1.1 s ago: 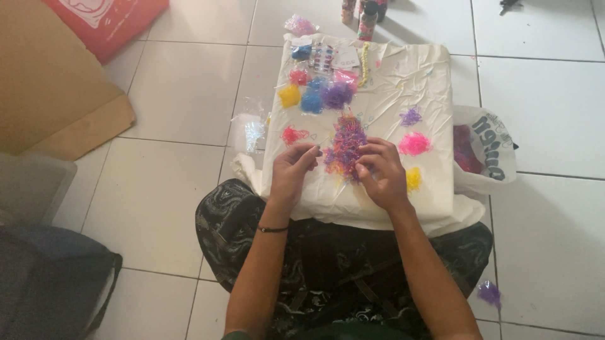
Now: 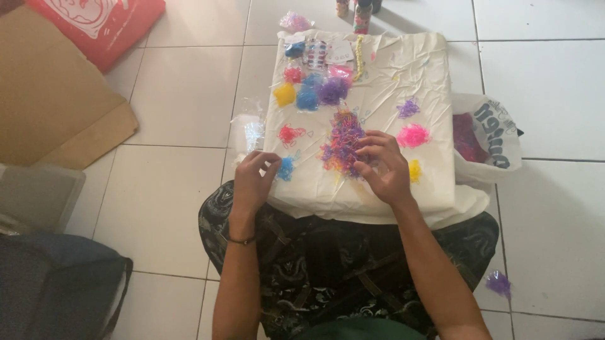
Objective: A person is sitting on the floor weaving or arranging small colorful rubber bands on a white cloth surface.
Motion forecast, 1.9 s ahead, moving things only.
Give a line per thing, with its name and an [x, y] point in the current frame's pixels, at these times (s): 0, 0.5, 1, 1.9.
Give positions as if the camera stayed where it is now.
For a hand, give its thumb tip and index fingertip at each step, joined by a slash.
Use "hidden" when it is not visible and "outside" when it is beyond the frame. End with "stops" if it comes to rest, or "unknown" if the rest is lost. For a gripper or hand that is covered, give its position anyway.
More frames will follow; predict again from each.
left hand: [279, 161]/[280, 158] [279, 162]/[276, 159] [331, 154]/[332, 147] [323, 148]/[328, 139]
right hand: [354, 162]/[356, 155] [357, 160]/[357, 154] [338, 164]/[341, 138] [331, 159]/[329, 137]

